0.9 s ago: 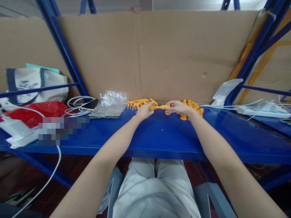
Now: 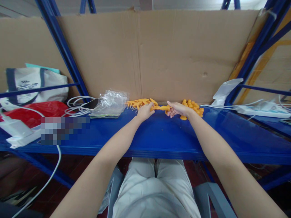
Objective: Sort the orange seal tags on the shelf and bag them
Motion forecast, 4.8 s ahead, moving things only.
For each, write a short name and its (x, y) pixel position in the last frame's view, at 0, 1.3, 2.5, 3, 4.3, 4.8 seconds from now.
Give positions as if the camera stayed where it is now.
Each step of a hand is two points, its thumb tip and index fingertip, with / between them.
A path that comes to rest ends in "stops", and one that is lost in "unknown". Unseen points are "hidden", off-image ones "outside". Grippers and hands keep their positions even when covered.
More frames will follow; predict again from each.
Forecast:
right hand: (165, 101)/(165, 108) (164, 107)/(165, 109) (165, 102)/(167, 113) (165, 107)/(166, 110) (166, 100)/(166, 112) (164, 103)/(167, 110)

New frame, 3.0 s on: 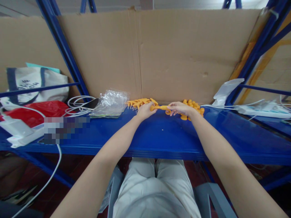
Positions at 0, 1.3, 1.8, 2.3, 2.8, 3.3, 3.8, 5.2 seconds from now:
orange T-handle corkscrew: (157, 107) (157, 107) (157, 107) (159, 104) (163, 104) stops
left hand: (156, 110)/(154, 106) (156, 110)/(155, 106) (156, 110)/(154, 106) (155, 106)/(154, 98) (153, 113)/(154, 109) (154, 114)/(154, 110) (153, 113)/(153, 110) (143, 101)/(145, 101)
right hand: (165, 107)/(167, 109) (167, 100)/(166, 111) (164, 103)/(167, 110) (168, 98)/(169, 101) (166, 107)/(167, 104) (164, 110)/(166, 106) (165, 112)/(164, 108) (168, 111)/(162, 109)

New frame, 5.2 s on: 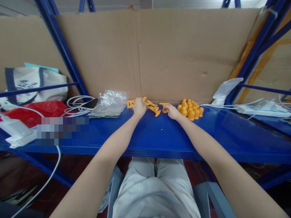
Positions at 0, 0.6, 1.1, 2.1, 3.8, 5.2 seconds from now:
bunch of orange corkscrews: (141, 101) (140, 98) (141, 98) (132, 98) hidden (132, 104)
orange T-handle corkscrew: (157, 113) (156, 114) (152, 115) (152, 116) (150, 119) (143, 119)
left hand: (142, 100)/(144, 101) (140, 98)/(143, 96) (141, 97)/(144, 96) (130, 97)/(132, 96) unknown
right hand: (167, 110)/(162, 109) (160, 113)/(156, 110) (153, 118)/(152, 114) (150, 119)/(155, 117) (155, 111)/(153, 109) (153, 116)/(152, 116)

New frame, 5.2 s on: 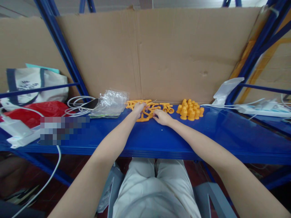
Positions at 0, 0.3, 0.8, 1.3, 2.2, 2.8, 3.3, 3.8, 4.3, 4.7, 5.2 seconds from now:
orange T-handle corkscrew: hidden (150, 111) (152, 110) (152, 109) (156, 108) stops
orange bell-shaped sleeve: hidden hidden hidden hidden (170, 108) (167, 108) (163, 109) stops
left hand: (146, 105)/(148, 104) (146, 109)/(148, 105) (147, 113)/(150, 111) (148, 113)/(148, 112) (150, 109)/(152, 109) stops
right hand: (153, 116)/(152, 116) (155, 116)/(153, 117) (175, 104)/(176, 103) unknown

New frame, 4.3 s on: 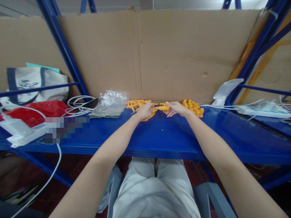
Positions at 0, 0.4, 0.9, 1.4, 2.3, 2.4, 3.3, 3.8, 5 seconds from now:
orange T-handle corkscrew: (156, 108) (156, 107) (155, 108) (156, 108) (156, 107) (156, 107) (156, 101) (164, 104) (165, 105)
orange bell-shaped sleeve: (164, 108) (163, 107) (163, 108) (163, 108) (164, 106) (164, 106) (167, 101) (170, 105) (168, 107)
left hand: (151, 110)/(153, 109) (150, 109)/(153, 108) (151, 109)/(153, 108) (153, 109)/(153, 108) (154, 108)/(153, 107) (155, 108)/(153, 107) (152, 107)/(155, 101) (154, 111)/(156, 108) (154, 115)/(154, 116)
right hand: (165, 102)/(164, 107) (163, 107)/(164, 107) (163, 103)/(164, 111) (163, 109)/(165, 110) (165, 109)/(164, 104) (165, 110)/(164, 105) (168, 104)/(169, 100) (173, 106)/(170, 102) (165, 110)/(165, 102)

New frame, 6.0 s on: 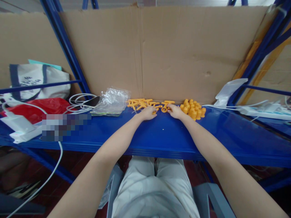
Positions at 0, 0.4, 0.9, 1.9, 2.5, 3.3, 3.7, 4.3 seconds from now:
left hand: (155, 114)/(156, 115) (155, 114)/(156, 115) (153, 113)/(156, 111) (156, 114)/(158, 112) (155, 114)/(156, 112) (150, 105)/(151, 106) (156, 112)/(156, 113) (157, 113)/(160, 114)
right hand: (168, 110)/(164, 106) (169, 111)/(165, 105) (172, 110)/(168, 106) (172, 112)/(167, 106) (172, 112)/(167, 106) (174, 109)/(170, 106) (173, 110)/(168, 107) (175, 107)/(170, 104)

